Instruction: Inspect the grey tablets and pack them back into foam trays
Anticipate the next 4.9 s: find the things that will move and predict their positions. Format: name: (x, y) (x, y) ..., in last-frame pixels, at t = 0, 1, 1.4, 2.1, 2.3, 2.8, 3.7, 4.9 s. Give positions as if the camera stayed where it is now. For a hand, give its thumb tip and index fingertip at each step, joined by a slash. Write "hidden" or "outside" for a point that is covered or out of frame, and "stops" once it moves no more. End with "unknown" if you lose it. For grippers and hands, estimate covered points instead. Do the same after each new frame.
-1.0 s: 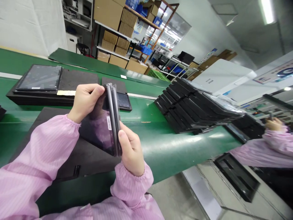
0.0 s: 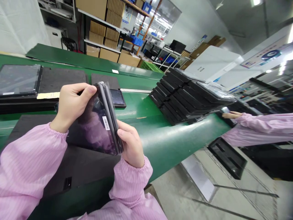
grey tablet in clear film: (98, 117) (102, 119) (100, 117) (103, 110) (103, 117) (104, 119) (84, 148) (59, 177)
grey tablet in clear film: (90, 121) (93, 123) (93, 120) (96, 115) (94, 119) (94, 122) (69, 153) (41, 187)
left hand: (99, 85)/(77, 102) (99, 86)/(79, 102) (100, 84)/(80, 100) (99, 82)/(80, 99) (98, 83)/(79, 98) (97, 82)/(80, 98) (59, 91)/(75, 107) unknown
right hand: (116, 129)/(103, 119) (116, 127)/(106, 117) (116, 123)/(105, 117) (122, 123)/(108, 114) (116, 132)/(103, 118) (114, 137)/(106, 116) (85, 177)/(80, 138) (67, 188)/(51, 155)

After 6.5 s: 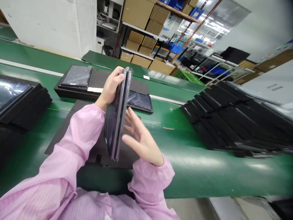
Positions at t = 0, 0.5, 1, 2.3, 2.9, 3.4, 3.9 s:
grey tablet in clear film: (122, 115) (128, 117) (129, 110) (139, 134) (143, 142) (141, 140) (123, 120)
grey tablet in clear film: (115, 115) (121, 116) (121, 110) (132, 130) (137, 138) (132, 136) (115, 119)
left hand: (122, 71)/(123, 79) (137, 78)/(134, 82) (130, 72)/(122, 78) (153, 118)/(163, 89) (168, 127)/(165, 109) (130, 97)/(137, 93) unknown
right hand: (122, 137)/(127, 107) (131, 110)/(134, 94) (129, 127)/(124, 107) (146, 119)/(160, 96) (161, 122)/(162, 107) (130, 130)/(143, 104) (110, 152)/(123, 110)

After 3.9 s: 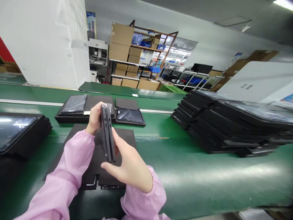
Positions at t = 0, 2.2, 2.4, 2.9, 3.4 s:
grey tablet in clear film: (110, 133) (96, 153) (97, 146) hidden hidden
grey tablet in clear film: (104, 133) (89, 157) (90, 149) hidden hidden
right hand: (102, 163)/(109, 125) (101, 152)/(102, 148) (107, 143)/(108, 140) (61, 171)/(53, 173) (66, 169)/(61, 175)

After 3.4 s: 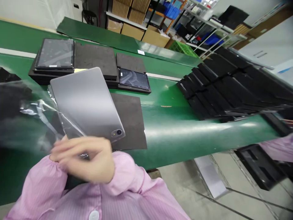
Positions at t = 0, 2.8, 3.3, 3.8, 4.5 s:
grey tablet in clear film: hidden hidden (76, 114) (77, 123) (80, 120)
right hand: (64, 155)/(59, 162) (21, 201)/(21, 205) (88, 140)/(97, 124) (68, 150)/(54, 137) (128, 98)/(132, 90)

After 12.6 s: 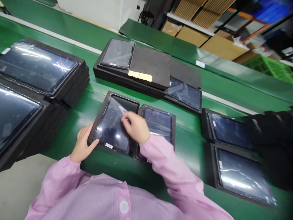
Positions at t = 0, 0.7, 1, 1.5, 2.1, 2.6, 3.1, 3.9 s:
grey tablet in clear film: (157, 128) (157, 128) (157, 128) (157, 128) (157, 128) (155, 138) (157, 141) (118, 130)
right hand: (123, 122)/(121, 123) (125, 149)/(125, 145) (172, 107)/(170, 104) (149, 138)/(147, 139) (238, 153)/(228, 144) (154, 143)/(166, 143) (173, 147)/(172, 138) (131, 129)/(135, 125)

